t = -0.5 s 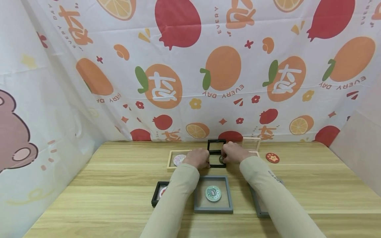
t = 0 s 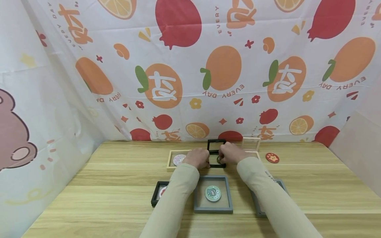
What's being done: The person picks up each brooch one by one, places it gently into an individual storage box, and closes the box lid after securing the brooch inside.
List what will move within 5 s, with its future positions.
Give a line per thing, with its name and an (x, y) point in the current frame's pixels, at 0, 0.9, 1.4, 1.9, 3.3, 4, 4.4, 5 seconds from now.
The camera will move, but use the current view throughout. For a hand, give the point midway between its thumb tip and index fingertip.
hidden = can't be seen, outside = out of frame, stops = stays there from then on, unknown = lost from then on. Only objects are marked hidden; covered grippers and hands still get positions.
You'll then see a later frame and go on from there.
left hand: (197, 167) (197, 166) (197, 166) (197, 167) (197, 138) (201, 139) (202, 141) (202, 145)
right hand: (212, 161) (206, 163) (209, 163) (213, 164) (213, 140) (212, 138) (211, 145) (213, 150)

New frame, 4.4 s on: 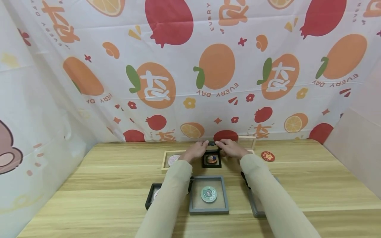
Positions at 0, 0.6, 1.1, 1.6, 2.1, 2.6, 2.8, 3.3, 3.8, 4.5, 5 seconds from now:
left hand: (197, 141) (198, 145) (199, 151) (200, 154) (199, 157) (198, 162) stops
right hand: (207, 145) (208, 150) (207, 153) (206, 154) (206, 157) (206, 160) stops

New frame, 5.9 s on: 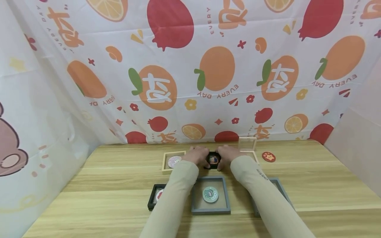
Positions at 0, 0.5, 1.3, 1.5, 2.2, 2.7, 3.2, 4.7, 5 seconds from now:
left hand: (199, 164) (199, 165) (199, 166) (199, 166) (202, 161) (210, 159) (218, 159) (228, 164) (229, 164)
right hand: (207, 164) (208, 165) (208, 165) (209, 166) (209, 159) (219, 157) (226, 157) (244, 157) (247, 158)

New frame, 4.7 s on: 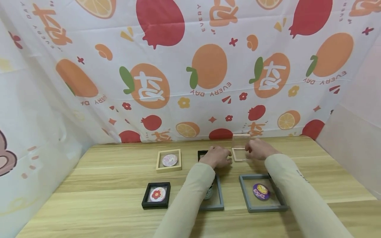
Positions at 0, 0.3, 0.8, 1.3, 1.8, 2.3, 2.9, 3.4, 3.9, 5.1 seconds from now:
red round brooch with yellow flower: hidden hidden hidden hidden (260, 151) (259, 152) (258, 153) (257, 154) (253, 153) (247, 154)
right hand: (238, 154) (241, 155) (245, 156) (247, 156) (251, 155) (250, 154) (252, 155) (250, 156) (244, 156) (239, 157)

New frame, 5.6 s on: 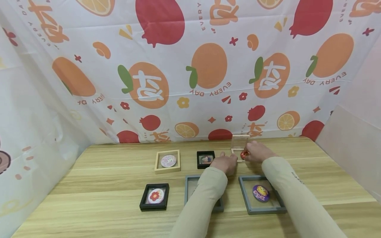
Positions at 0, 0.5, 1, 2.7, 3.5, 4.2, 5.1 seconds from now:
left hand: (223, 163) (224, 163) (225, 164) (226, 161) (222, 142) (226, 142) (227, 146)
right hand: (235, 157) (234, 158) (230, 158) (233, 153) (240, 138) (237, 139) (235, 148)

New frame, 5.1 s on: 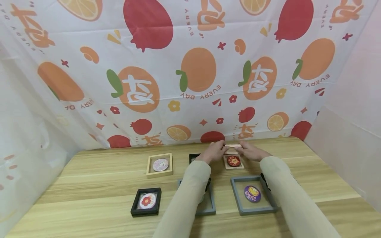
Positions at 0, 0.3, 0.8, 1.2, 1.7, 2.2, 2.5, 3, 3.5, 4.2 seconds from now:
left hand: (218, 148) (219, 148) (220, 155) (219, 161) (219, 162) (220, 165) stops
right hand: (226, 150) (227, 150) (228, 154) (227, 156) (226, 157) (226, 160) (226, 163) (228, 167) (228, 168) unknown

